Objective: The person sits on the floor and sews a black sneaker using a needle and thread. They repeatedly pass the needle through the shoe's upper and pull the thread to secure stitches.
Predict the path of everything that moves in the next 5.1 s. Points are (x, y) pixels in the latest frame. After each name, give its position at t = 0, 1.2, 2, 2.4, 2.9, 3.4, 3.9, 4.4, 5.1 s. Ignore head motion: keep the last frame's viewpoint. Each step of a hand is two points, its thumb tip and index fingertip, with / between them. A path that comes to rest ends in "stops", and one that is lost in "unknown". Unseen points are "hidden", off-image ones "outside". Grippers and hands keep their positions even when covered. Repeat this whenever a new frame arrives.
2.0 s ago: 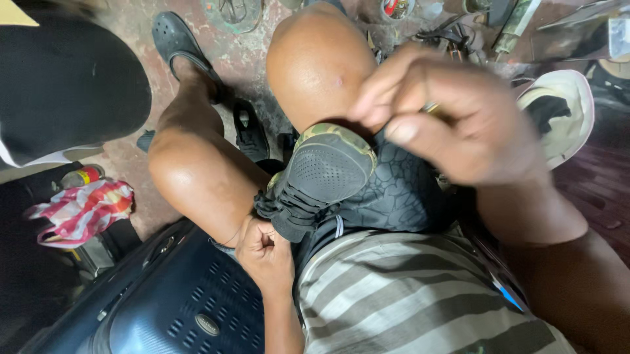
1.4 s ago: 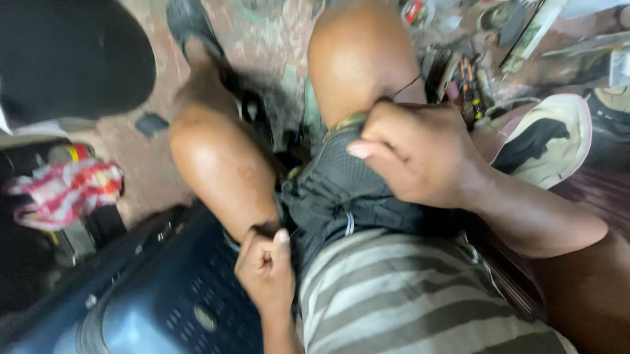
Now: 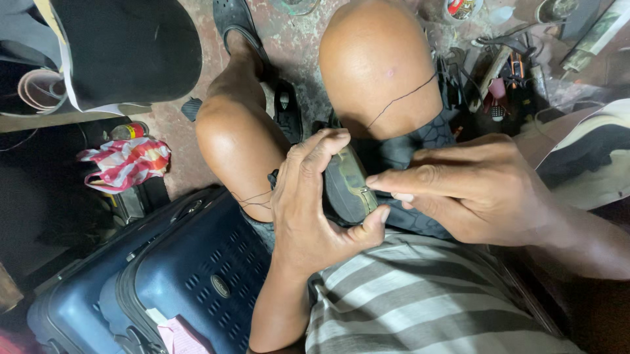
black sneaker with camouflage sole: (340, 185) (343, 174) (337, 163) (322, 174) (335, 170) (326, 193) (327, 187) (325, 184) (339, 167)
brass-handled sewing awl: (379, 192) (389, 181) (438, 166) (463, 159) stops
black thread: (399, 99) (399, 99) (399, 99) (399, 99) (399, 99) (393, 114) (385, 112) (363, 127) (388, 98)
left hand: (390, 201)/(337, 138) (388, 180)/(333, 123) (366, 171)/(336, 115) (251, 208)/(242, 176) (279, 215)/(267, 220) (284, 238)/(290, 237) (280, 241)/(269, 233) (238, 271)/(243, 267) (320, 217)/(322, 211)
right hand: (404, 188)/(379, 176) (410, 184)/(379, 165) (422, 157)/(399, 151) (350, 239)/(343, 184) (321, 207)/(326, 201) (349, 201)/(354, 199) (338, 210)/(345, 209) (327, 222)/(331, 216) (300, 234)/(305, 225)

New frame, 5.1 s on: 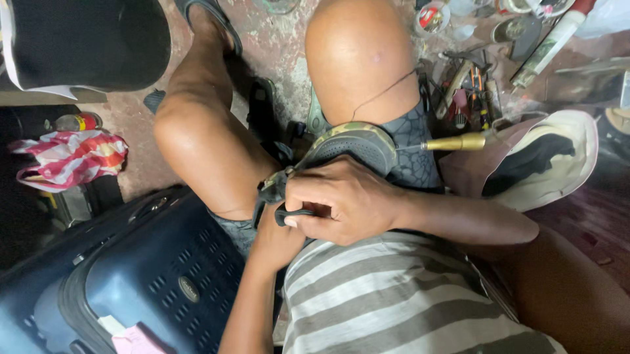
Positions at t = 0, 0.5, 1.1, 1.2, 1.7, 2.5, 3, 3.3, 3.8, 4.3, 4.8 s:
black sneaker with camouflage sole: (335, 157) (311, 179) (312, 174) (310, 177) (308, 175) (308, 166) (309, 169) (307, 170) (311, 133) (296, 132) (353, 140)
brass-handled sewing awl: (453, 144) (422, 142) (390, 141) (390, 144) (386, 141) (398, 127) (402, 130) (410, 126) (428, 118) (451, 108) (447, 124)
black thread: (384, 92) (396, 95) (395, 96) (394, 100) (390, 98) (399, 102) (404, 105) (400, 115) (395, 108) (397, 92) (396, 127)
left hand: (308, 213)/(309, 207) (305, 198)/(307, 191) (304, 198)/(307, 186) (303, 196)/(305, 184) (294, 185)/(296, 170) (300, 178)/(303, 157) (294, 197)/(297, 170) (254, 218)/(260, 197) (394, 167)/(384, 129) (391, 115)/(387, 111) (350, 93)/(355, 108)
right hand: (295, 223)/(302, 213) (378, 192)/(383, 140) (418, 145)/(402, 140) (414, 148)/(401, 142) (391, 149)/(399, 139) (397, 137)/(426, 121) (401, 151)/(437, 135) (432, 136)/(485, 132) (423, 148)/(470, 128) (415, 160)/(406, 125) (414, 141)/(417, 141)

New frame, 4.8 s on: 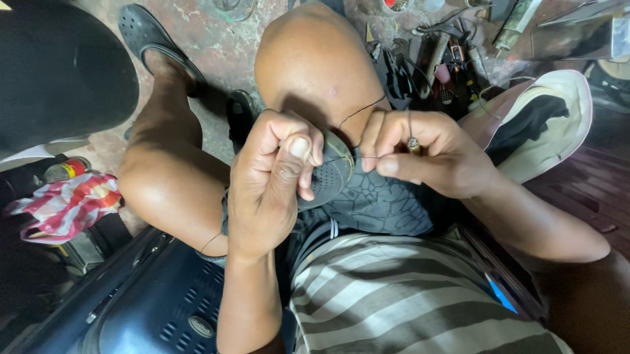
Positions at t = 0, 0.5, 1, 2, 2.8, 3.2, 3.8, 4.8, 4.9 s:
black sneaker with camouflage sole: (315, 179) (331, 169) (281, 184) (304, 182) (323, 162) (311, 172) (294, 184) (299, 181) (299, 181)
brass-handled sewing awl: (413, 144) (418, 136) (426, 141) (448, 154) (440, 105) (425, 121) (393, 144) (373, 142) (375, 142)
black thread: (362, 148) (366, 140) (367, 175) (399, 158) (235, 256) (247, 244) (232, 231) (367, 125) (368, 125)
left hand: (296, 139)/(308, 149) (317, 149)/(309, 110) (395, 188)/(378, 98) (258, 222)/(227, 192) (195, 271)/(217, 271) (237, 245)/(226, 267) (196, 246)/(211, 261) (217, 225)/(231, 238) (218, 225)/(232, 236)
right hand: (381, 165)/(385, 163) (387, 149)/(382, 155) (387, 161)/(386, 154) (421, 168)/(403, 127) (395, 134)/(401, 81) (375, 147)/(383, 103) (356, 169)/(340, 109) (387, 134)/(351, 89) (386, 133)/(348, 93)

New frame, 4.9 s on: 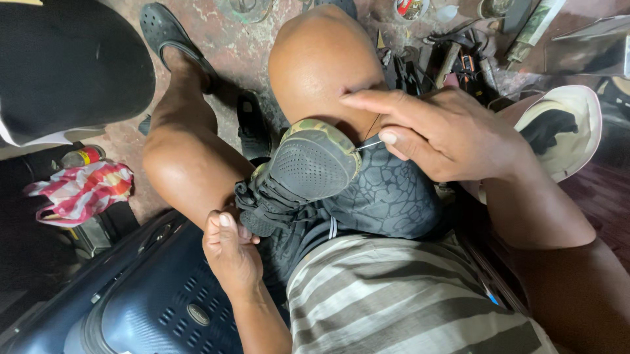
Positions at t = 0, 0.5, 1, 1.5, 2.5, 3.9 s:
black sneaker with camouflage sole: (300, 177) (300, 177) (300, 177) (300, 177) (348, 149) (404, 126)
brass-handled sewing awl: (376, 144) (374, 146) hidden hidden (439, 105) (527, 74)
black thread: (371, 129) (368, 143) (396, 142) (231, 218) (217, 227) hidden
left hand: (221, 217)/(234, 230) (222, 215)/(235, 225) (226, 216)/(238, 228) (237, 225)/(237, 230) (248, 234)/(254, 223) (76, 129)/(61, 133)
right hand: (387, 136)/(354, 96) (379, 133)/(333, 109) (451, 157)/(398, 126) (389, 178)/(369, 106) (400, 150)/(392, 89) (480, 91)/(507, 55)

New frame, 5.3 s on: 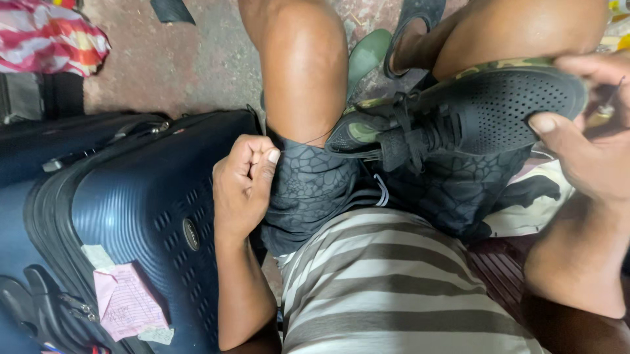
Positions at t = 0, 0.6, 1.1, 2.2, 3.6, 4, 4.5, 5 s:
black sneaker with camouflage sole: (458, 116) (448, 124) (448, 124) (452, 126) (547, 120) (607, 141) (583, 148) (534, 134)
brass-handled sewing awl: (602, 112) (322, 169) (301, 159) (437, 123) (624, 138) (537, 176) (524, 179) (562, 181)
black thread: (303, 143) (297, 153) (282, 164) (380, 145) (273, 136) stops
left hand: (275, 151)/(271, 155) (273, 167)/(268, 174) (247, 179)/(249, 184) (351, 151)/(353, 143) (486, 166)/(481, 61) (489, 205)/(497, 87) (482, 202)/(482, 94) (470, 172)/(462, 89)
right hand: (532, 120)/(567, 80) (299, 167)/(292, 159) (298, 153)/(293, 151) (416, 127)/(420, 115) outside/(627, 117) (542, 183)/(551, 161) (529, 191)/(534, 162) (532, 189)/(518, 156)

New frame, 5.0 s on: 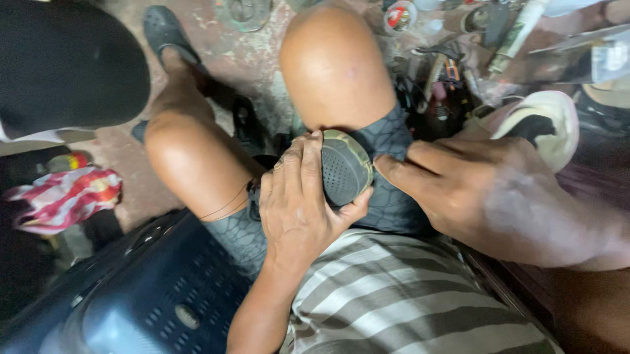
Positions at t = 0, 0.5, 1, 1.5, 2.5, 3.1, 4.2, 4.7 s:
black sneaker with camouflage sole: (333, 172) (305, 175) (278, 195) (278, 184) (327, 144) (336, 150) (288, 161) (350, 144)
brass-handled sewing awl: (405, 185) (438, 172) (471, 159) (471, 159) (471, 159) (471, 159) (471, 159) hidden
black thread: (224, 205) (224, 205) (224, 205) (281, 188) hidden (219, 200) (307, 190) (217, 212)
left hand: (369, 184)/(311, 131) (366, 193)/(314, 129) (271, 209)/(253, 175) (242, 206)/(236, 208) (170, 149)/(172, 150) (302, 194)/(302, 185) (285, 188)/(293, 186) (315, 213)/(315, 205)
right hand: (419, 184)/(389, 162) (402, 159)/(392, 135) (300, 250)/(286, 217) (329, 168)/(335, 160) (374, 148)/(389, 134) (375, 170)/(388, 154) (318, 186)/(327, 175) (301, 205)/(306, 198)

